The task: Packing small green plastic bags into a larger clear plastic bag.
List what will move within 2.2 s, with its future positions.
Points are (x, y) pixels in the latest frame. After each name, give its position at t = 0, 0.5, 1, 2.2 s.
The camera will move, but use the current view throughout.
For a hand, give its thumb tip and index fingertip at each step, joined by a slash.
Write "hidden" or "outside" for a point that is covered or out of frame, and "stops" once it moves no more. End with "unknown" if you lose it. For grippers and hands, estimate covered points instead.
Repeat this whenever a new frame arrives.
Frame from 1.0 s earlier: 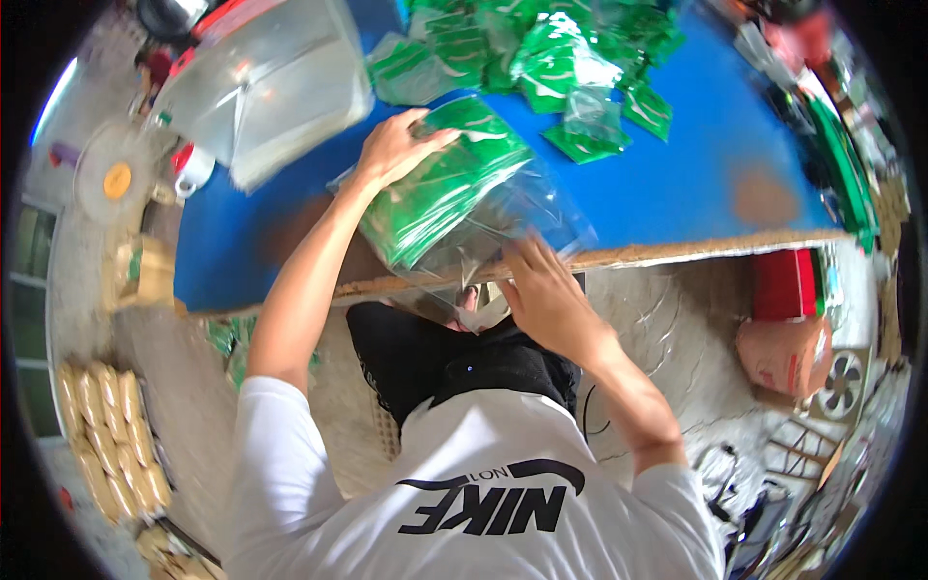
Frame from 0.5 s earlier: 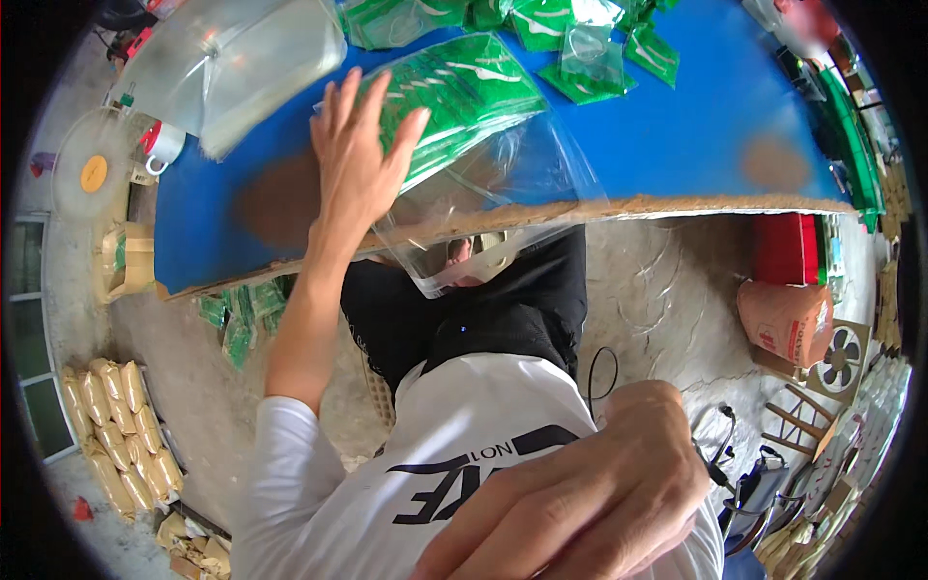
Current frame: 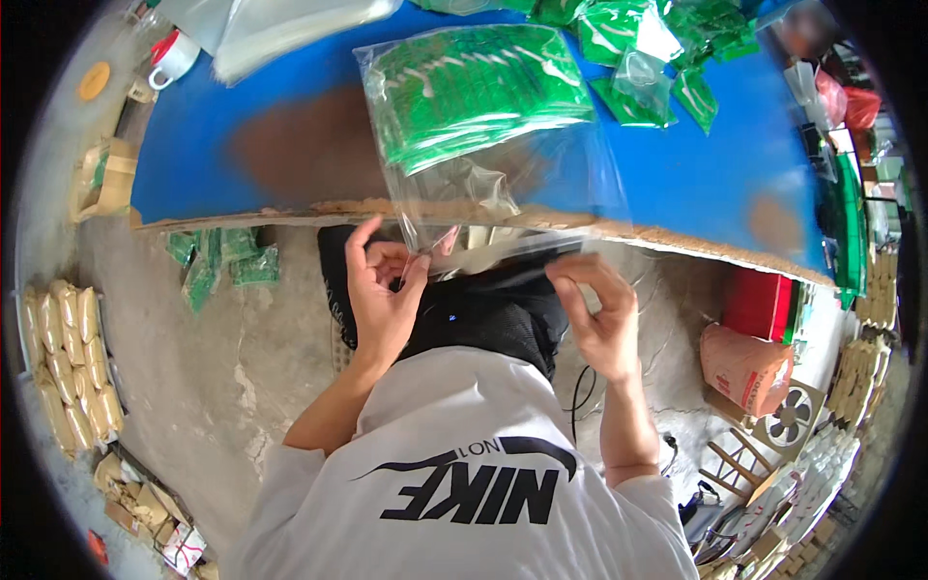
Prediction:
clear plastic bag filled with green packets: (486, 123) (482, 121) (487, 130) (477, 82)
left hand: (426, 262)/(379, 221) (380, 267)/(363, 240) (419, 71)/(399, 47) (326, 75)/(335, 74)
right hand: (552, 284)/(550, 277) (420, 274)/(421, 265) (671, 332)/(664, 340) (658, 93)/(652, 89)

